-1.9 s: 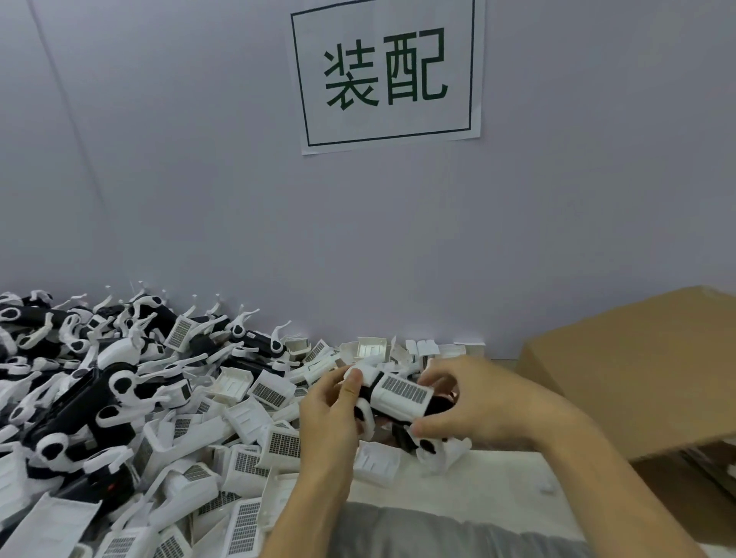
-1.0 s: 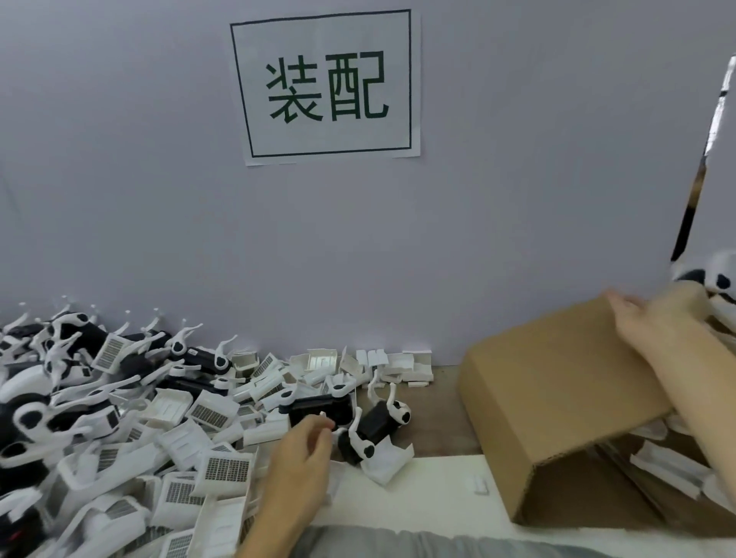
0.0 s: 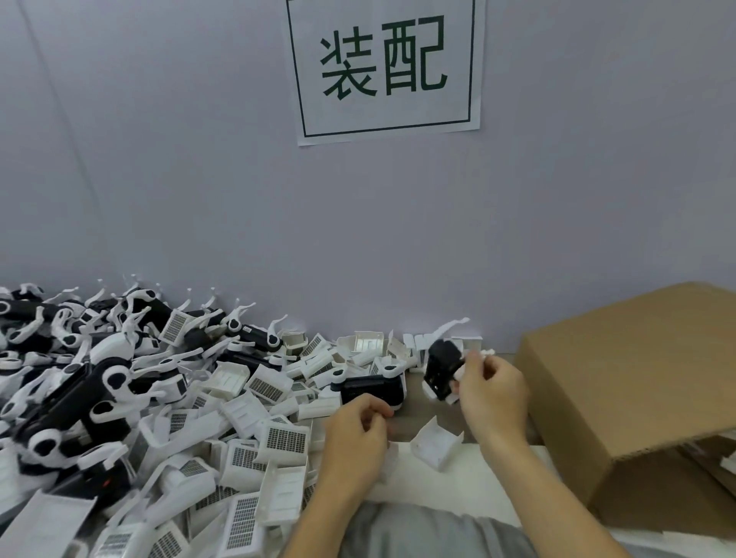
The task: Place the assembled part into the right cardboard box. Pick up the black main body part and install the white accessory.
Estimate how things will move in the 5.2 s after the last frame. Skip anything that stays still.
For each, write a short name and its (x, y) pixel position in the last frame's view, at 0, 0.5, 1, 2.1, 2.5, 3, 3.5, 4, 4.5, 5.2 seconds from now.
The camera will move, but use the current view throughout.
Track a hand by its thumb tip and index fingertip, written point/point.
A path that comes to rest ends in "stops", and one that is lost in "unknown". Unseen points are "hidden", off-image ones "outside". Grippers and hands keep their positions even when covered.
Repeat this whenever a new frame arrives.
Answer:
black robot dog body with white legs: (445, 368) (343, 371) (371, 385) (410, 402) (389, 385) (345, 392) (365, 404) (366, 400) (357, 402) (329, 402)
left hand: (372, 419)/(397, 415) (364, 361)/(380, 365) (386, 381)/(392, 385) (412, 409)/(410, 401) (383, 388)/(385, 373) (330, 377)/(362, 376) (360, 382)/(378, 393) (364, 379)/(373, 379) (348, 380)/(371, 391) (312, 394)/(336, 384)
right hand: (475, 351)/(463, 381) (382, 392)/(361, 406) (364, 423)/(373, 373) (386, 391)/(404, 371) (405, 372)/(409, 358) (392, 418)/(370, 413) (372, 424)/(360, 409) (381, 422)/(361, 406) (372, 437)/(352, 408) (447, 435)/(407, 393)

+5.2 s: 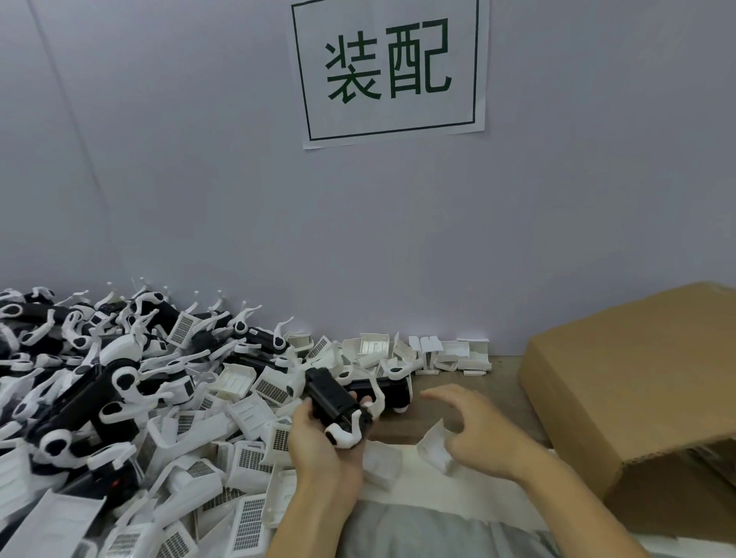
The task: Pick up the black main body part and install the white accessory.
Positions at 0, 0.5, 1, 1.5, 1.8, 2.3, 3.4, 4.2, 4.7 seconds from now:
black robot dog body with white legs: (335, 404) (374, 397) (398, 407) (397, 393) (381, 395) (396, 408) (390, 387) (416, 399) (413, 388)
white grille cover: (436, 446) (458, 394) (413, 395) (407, 385) (391, 397) (400, 406) (395, 381) (424, 397) (428, 384)
left hand: (318, 396)/(342, 386) (366, 400)/(359, 392) (386, 400)/(391, 397) (384, 386)/(391, 393) (380, 381)/(376, 397) (390, 384)/(383, 391) (365, 378)/(382, 388) (367, 376)/(375, 380) (351, 372)/(371, 381)
right hand: (453, 437)/(413, 395) (447, 389)/(454, 381) (389, 401)/(403, 396) (385, 371)/(405, 368) (373, 393)/(383, 365) (395, 384)/(379, 393) (366, 413)/(385, 362) (431, 420)/(408, 383) (423, 410)/(412, 377)

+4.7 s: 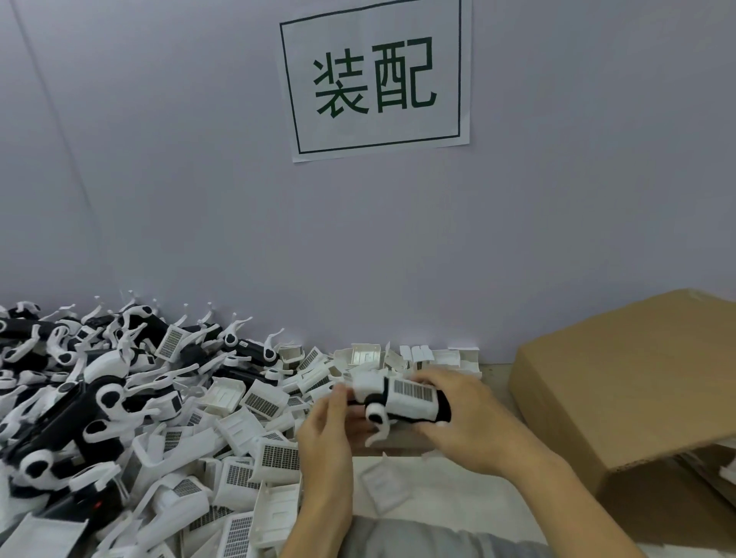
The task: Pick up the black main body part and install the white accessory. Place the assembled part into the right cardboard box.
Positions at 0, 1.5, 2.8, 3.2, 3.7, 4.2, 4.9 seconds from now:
black robot dog body with white legs: hidden (361, 407) (382, 409) (382, 411) (414, 414) (429, 414) (334, 402)
left hand: (341, 385)/(360, 393) (339, 431)/(356, 419) (387, 404)/(389, 396) (386, 411)/(385, 397) (410, 429)/(409, 399) (426, 438)/(412, 409) (318, 381)/(346, 400)
right hand: (412, 422)/(401, 389) (376, 415)/(370, 372) (361, 450)/(368, 409) (367, 449)/(369, 415) (388, 401)/(408, 378) (409, 378)/(415, 382) (416, 399)/(388, 405)

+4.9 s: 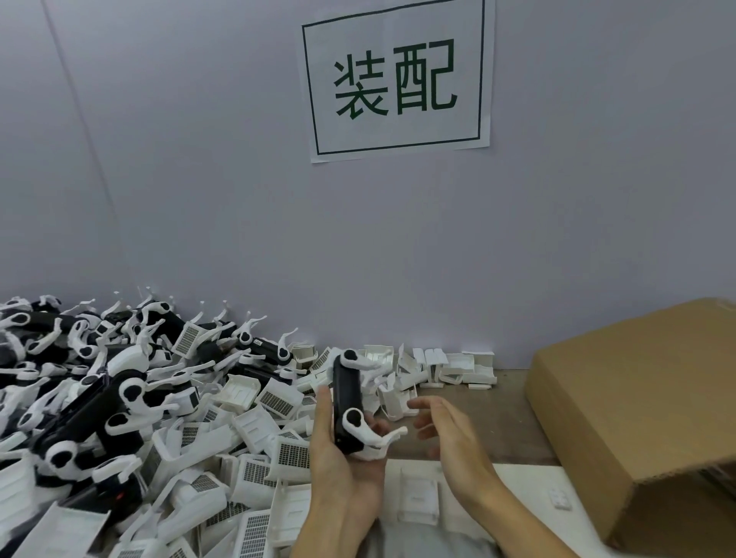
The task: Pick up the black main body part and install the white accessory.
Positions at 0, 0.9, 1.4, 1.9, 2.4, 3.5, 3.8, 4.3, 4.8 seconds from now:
black robot dog body with white legs: (350, 403) (382, 421) (380, 422) (381, 423) (385, 422) (353, 420) (350, 422) (357, 418) (371, 427)
white grille cover: (419, 499) (419, 499) (419, 499) (419, 499) (419, 499) (419, 499) (412, 501) (459, 399) (472, 394)
left hand: (336, 381)/(363, 401) (379, 402)/(393, 403) (376, 407)/(389, 405) (377, 408)/(386, 404) (382, 406)/(388, 399) (339, 401)/(350, 405) (340, 402)/(351, 398) (356, 394)/(358, 391) (385, 401)/(395, 410)
right hand: (433, 402)/(404, 408) (390, 428)/(383, 410) (391, 449)/(379, 417) (399, 447)/(379, 423) (398, 448)/(381, 417) (442, 458)/(412, 435) (424, 497)/(399, 503) (441, 409)/(448, 403) (441, 414)/(452, 382)

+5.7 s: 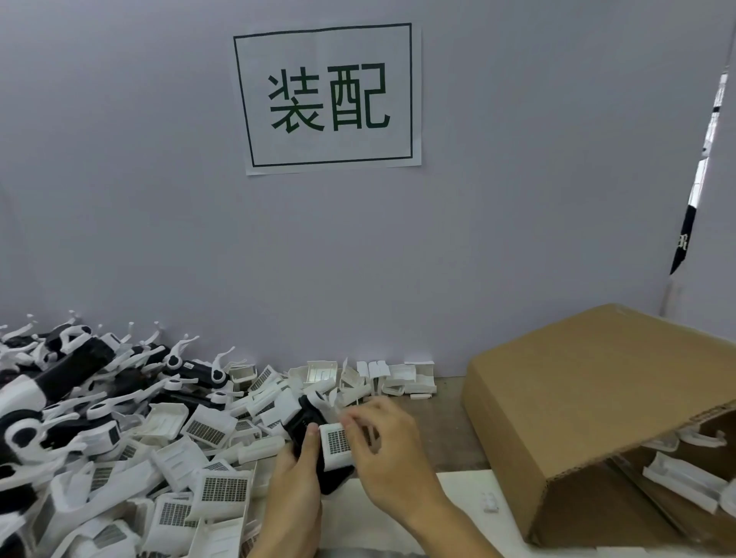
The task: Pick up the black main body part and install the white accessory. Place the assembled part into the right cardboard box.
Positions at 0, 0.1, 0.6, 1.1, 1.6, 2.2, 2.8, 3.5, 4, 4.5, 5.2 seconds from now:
black robot dog body with white legs: (316, 443) (312, 441) (307, 436) (333, 429) (355, 419) (328, 437) (353, 449) (351, 447) (350, 437) (300, 452) (329, 434)
white grille cover: (337, 446) (337, 449) (340, 453) (351, 433) (366, 424) (328, 437) (354, 449) (351, 449) (351, 437) hidden hidden
left hand: (315, 423)/(329, 427) (313, 424)/(325, 432) (312, 418)/(323, 448) (310, 415)/(333, 435) (337, 421)/(350, 412) (311, 412)/(337, 421) (348, 422)/(365, 436) (339, 423)/(362, 443) (340, 438)/(345, 425) (298, 408)/(313, 416) (310, 421)/(325, 412)
right hand: (341, 414)/(333, 416) (342, 418)/(333, 431) (327, 452)/(339, 460) (322, 431)/(343, 426) (340, 416)/(356, 417) (335, 421)/(323, 414) (348, 412)/(334, 428) (348, 419)/(335, 432) (363, 403)/(340, 423) (399, 416)/(379, 415) (337, 456)/(330, 449)

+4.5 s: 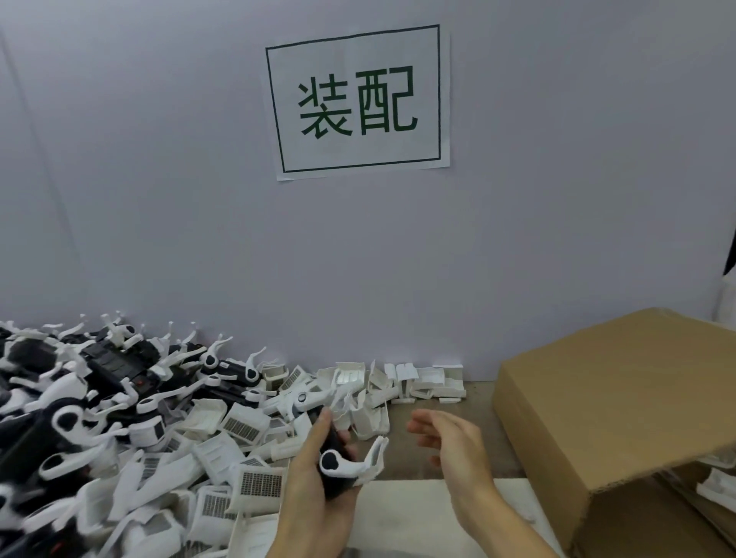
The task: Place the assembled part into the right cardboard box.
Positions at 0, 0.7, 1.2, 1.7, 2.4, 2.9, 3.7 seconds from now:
black robot dog body with white legs: (331, 452) (359, 435) (357, 441) (358, 439) (338, 440) (345, 426) (400, 415)
white grille cover: hidden hidden hidden hidden (317, 433) (339, 419) hidden
left hand: (329, 409)/(343, 417) (339, 422)/(354, 413) (340, 423)/(352, 417) (341, 423)/(353, 418) (337, 410)/(321, 421) (336, 421)/(337, 420) (350, 421)/(369, 420)
right hand: (428, 420)/(408, 418) (366, 457)/(359, 450) (366, 468)/(355, 458) (365, 466)/(355, 457) (390, 430)/(388, 421) (358, 445)/(353, 447) (412, 423)/(410, 426)

